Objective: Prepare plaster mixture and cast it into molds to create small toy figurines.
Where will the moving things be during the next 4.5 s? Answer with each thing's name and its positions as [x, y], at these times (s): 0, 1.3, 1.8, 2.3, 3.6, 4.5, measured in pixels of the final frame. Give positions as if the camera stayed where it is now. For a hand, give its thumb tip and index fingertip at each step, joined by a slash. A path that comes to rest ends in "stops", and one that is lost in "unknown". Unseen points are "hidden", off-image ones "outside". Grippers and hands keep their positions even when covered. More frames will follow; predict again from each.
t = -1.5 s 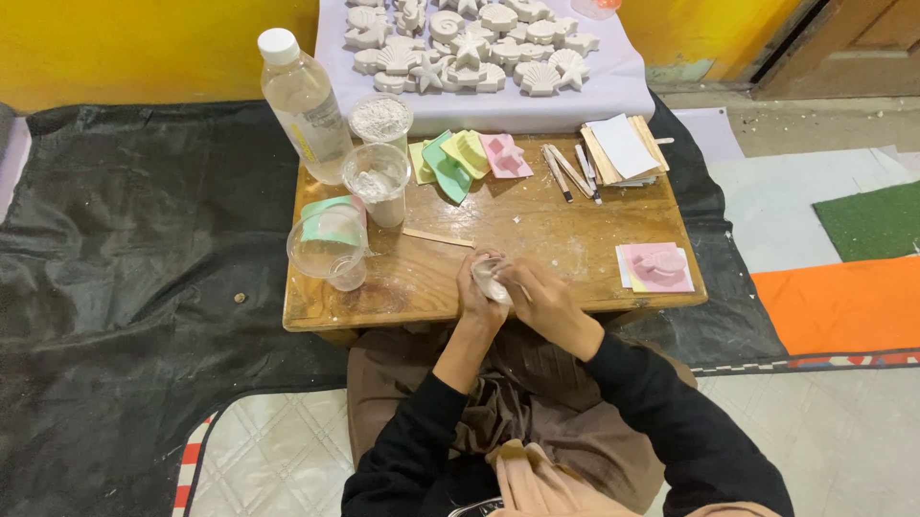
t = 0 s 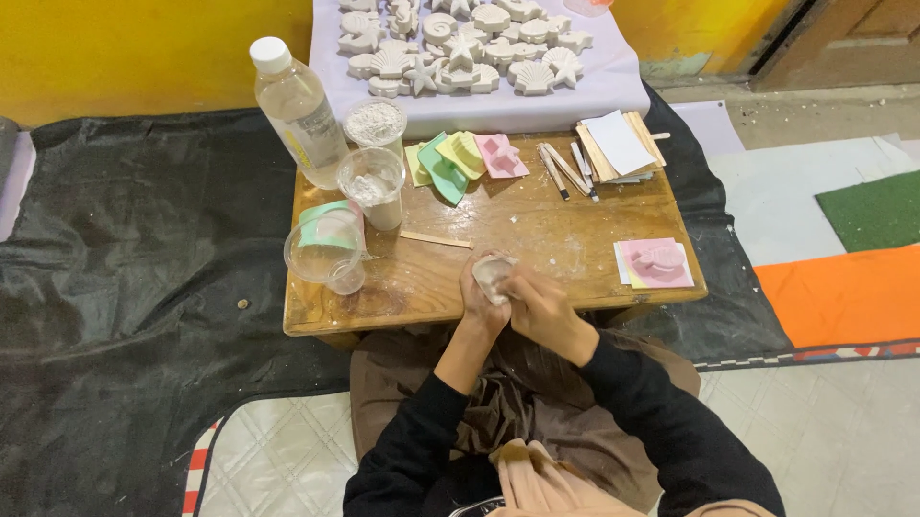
wooden stirring stick: [510, 293] [523, 264] [507, 272] [527, 256] [507, 258] [529, 258]
left hand: [479, 259]/[494, 262] [501, 260]/[505, 259] [502, 260]/[511, 254] [507, 254]/[512, 251] [471, 247]/[495, 237] [481, 248]/[501, 252]
right hand: [507, 283]/[495, 294] [502, 255]/[497, 266] [514, 253]/[498, 275] [511, 248]/[505, 258] [513, 269]/[509, 274] [525, 246]/[514, 257]

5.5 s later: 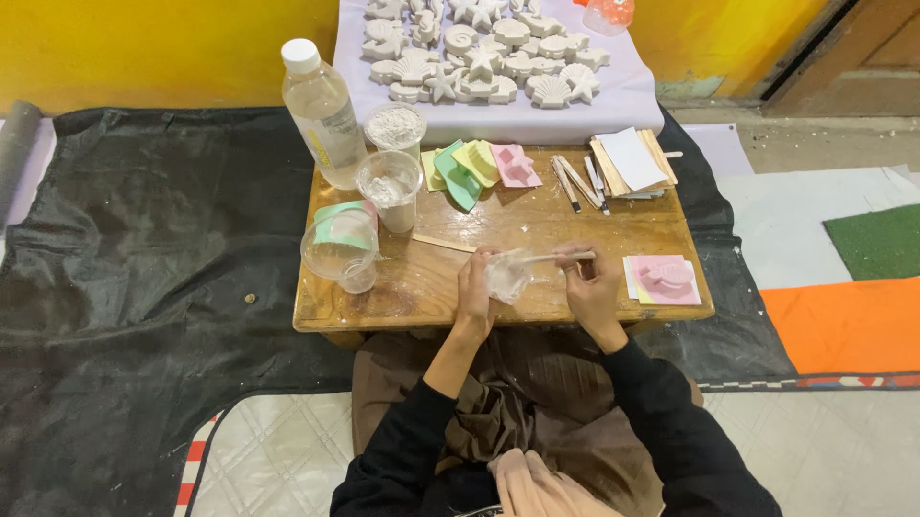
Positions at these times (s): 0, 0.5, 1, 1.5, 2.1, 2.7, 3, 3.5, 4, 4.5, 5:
small clear mixing cup: [507, 277] [507, 271] [505, 274] [511, 277] [519, 277] [519, 279] [522, 279] [521, 283] [525, 281] stops
wooden stirring stick: [552, 257] [536, 290] [550, 291] [570, 294] [558, 283] [581, 285] [581, 269] [579, 275] [600, 272] [585, 269] [606, 269]
left hand: [485, 254]/[500, 255] [477, 255]/[492, 254] [488, 258]/[506, 260] [495, 259]/[514, 266] [510, 258]/[530, 265] [510, 261]/[528, 270] [514, 256]/[535, 266] [517, 264]/[538, 270] stops
right hand: [557, 250]/[560, 254] [540, 284]/[542, 292] [549, 286]/[546, 291] [585, 290]/[574, 304] [576, 286]/[573, 301] [602, 281]/[604, 305] [597, 268]/[603, 277] [591, 265]/[595, 270] [619, 261]/[621, 267] [600, 252]/[600, 245] [622, 255]/[625, 247]

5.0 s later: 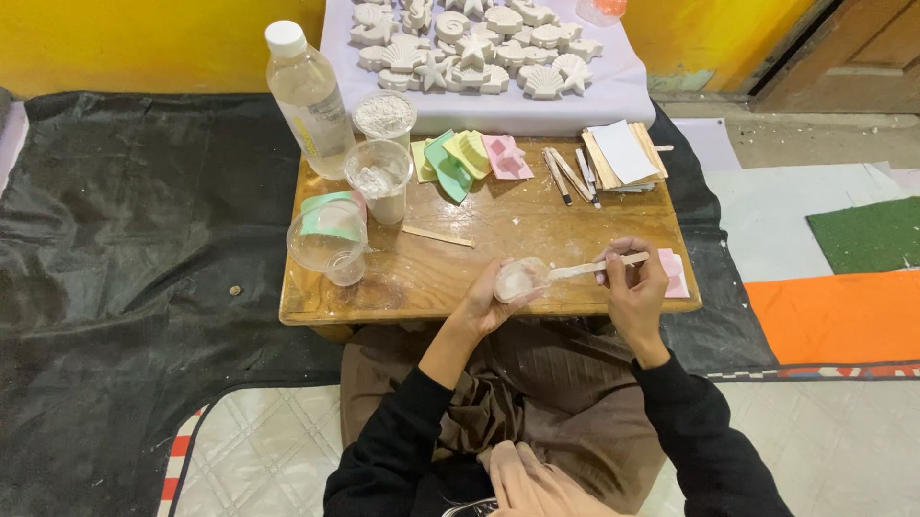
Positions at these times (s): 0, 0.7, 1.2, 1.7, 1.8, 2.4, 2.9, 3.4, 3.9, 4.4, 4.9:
wooden stirring stick: [597, 266] [575, 270] [547, 275] [534, 282] [539, 297] [535, 301] [542, 291] [535, 304] [542, 288] [537, 293] [530, 297]
left hand: [513, 260]/[532, 264] [508, 251]/[524, 258] [493, 249]/[509, 251] [487, 252]/[501, 251] [487, 251]/[501, 250] [491, 253]/[507, 255] [493, 256]/[519, 260] [492, 259]/[517, 265] [493, 258]/[515, 266] [486, 256]/[506, 261] [484, 256]/[510, 263]
right hand: [612, 252]/[615, 244] [581, 263]/[582, 265] [554, 272]/[550, 273] [537, 285]/[529, 284] [531, 293]/[527, 292] [527, 290]/[521, 297] [535, 279]/[525, 290] [535, 296]/[520, 305] [537, 279]/[525, 288] [531, 281]/[523, 290] [521, 281]/[512, 296]

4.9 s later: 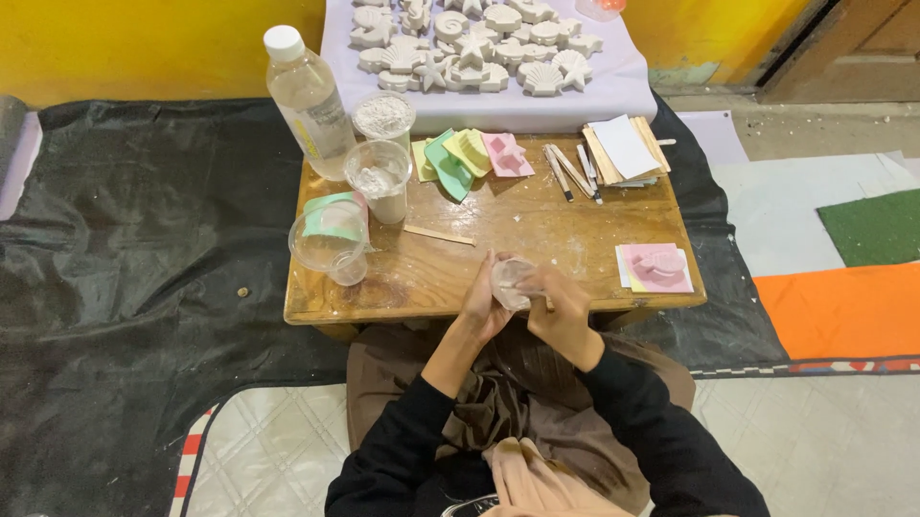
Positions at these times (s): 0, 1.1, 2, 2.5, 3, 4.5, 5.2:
small clear mixing cup: [513, 283] [503, 278] [501, 274] [497, 277] [497, 272] [502, 273] [507, 268]
wooden stirring stick: [533, 292] [538, 285] [530, 310] [529, 305] [525, 298] [543, 289] [545, 271]
left hand: [489, 252]/[514, 259] [488, 246]/[495, 248] [474, 248]/[487, 254] [474, 242]/[485, 249] [470, 243]/[479, 252] [482, 242]/[485, 250] [468, 241]/[495, 247]
right hand: [525, 275]/[516, 291] [537, 288]/[535, 288] [531, 299]/[534, 315] [531, 303]/[536, 319] [523, 297]/[527, 302] [545, 278]/[547, 288] [543, 262]/[544, 269]

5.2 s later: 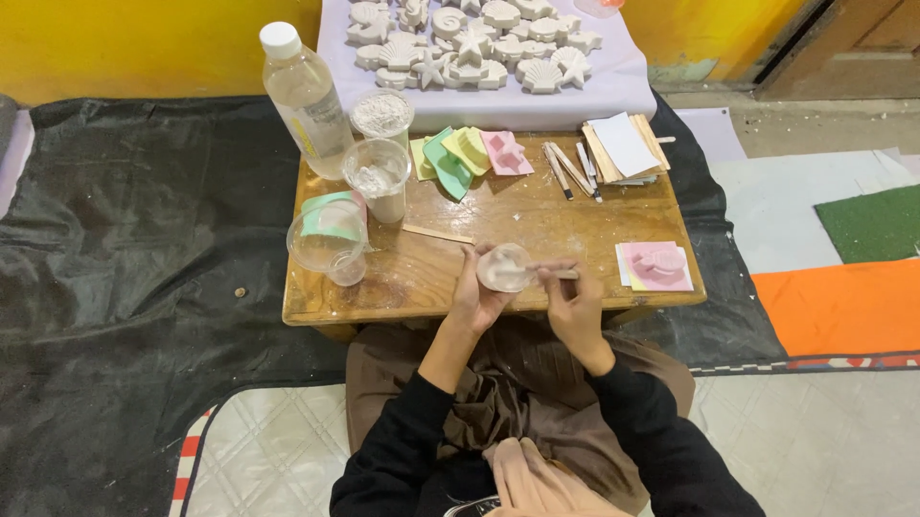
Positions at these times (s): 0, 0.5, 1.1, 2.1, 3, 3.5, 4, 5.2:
small clear mixing cup: [505, 269] [499, 270] [499, 284] [502, 284] [503, 290] [501, 288] [504, 281] [510, 266]
wooden stirring stick: [542, 273] [539, 266] [532, 296] [538, 291] [523, 288] [521, 289] [532, 291] [532, 242]
left hand: [465, 242]/[492, 248] [473, 237]/[513, 251] [494, 256]/[519, 269] [483, 252]/[509, 253] [491, 256]/[520, 277] [487, 253]/[517, 274] [483, 249]/[509, 255] [483, 266]/[492, 261]
right hand: [540, 264]/[541, 271] [543, 258]/[546, 260] [512, 286]/[507, 296] [531, 272]/[532, 296] [526, 279]/[517, 296] [523, 276]/[510, 290] [519, 276]/[506, 289] [533, 236]/[540, 234]

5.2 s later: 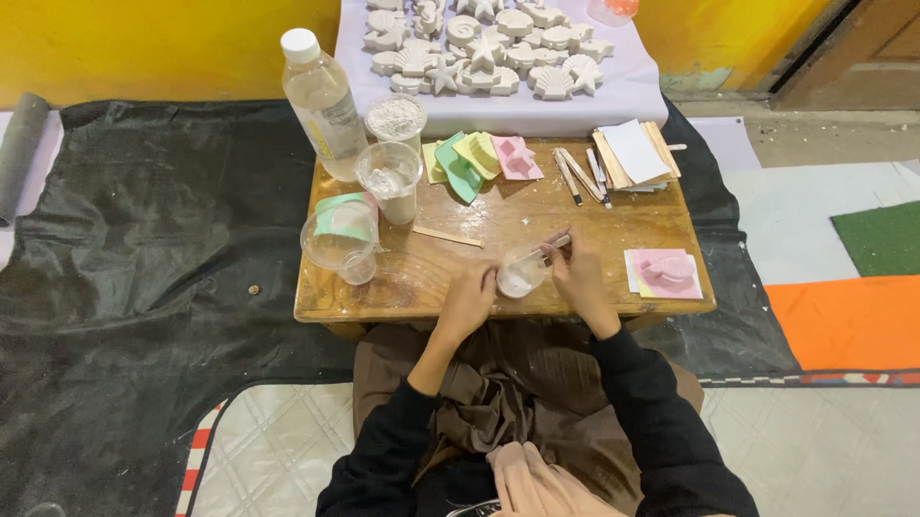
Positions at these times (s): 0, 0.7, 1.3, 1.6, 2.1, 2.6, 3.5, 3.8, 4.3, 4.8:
wooden stirring stick: [543, 250] [521, 266] stops
large clear plastic cup: [344, 244] [336, 249] [402, 244] [421, 246] [420, 261] stops
clear plastic water bottle: [325, 112] [325, 112] [325, 112] [325, 112] [325, 112] [317, 130] [339, 271] [354, 297] [358, 328] [344, 311]
white bottle cap: [299, 43] [299, 43] [299, 43] [299, 43] [299, 43] [283, 61] [301, 233] [353, 259] [431, 297] [378, 360]
left hand: [494, 272]/[503, 268] [374, 262]/[288, 256] [431, 267]/[387, 234] [451, 272]/[407, 231] [302, 143]/[247, 109] [340, 137]/[283, 101] [377, 299]/[299, 237] [363, 335]/[337, 267] [357, 376]/[361, 309] [348, 354]/[358, 283]
right hand: [544, 244]/[551, 242] [538, 248]/[569, 224] [500, 216]/[500, 223] [457, 238]/[453, 224] [312, 44]/[310, 38] [259, 71]/[269, 46] [275, 268]/[277, 230] [321, 253]/[279, 269] [451, 323]/[404, 288] [378, 371]/[397, 288]

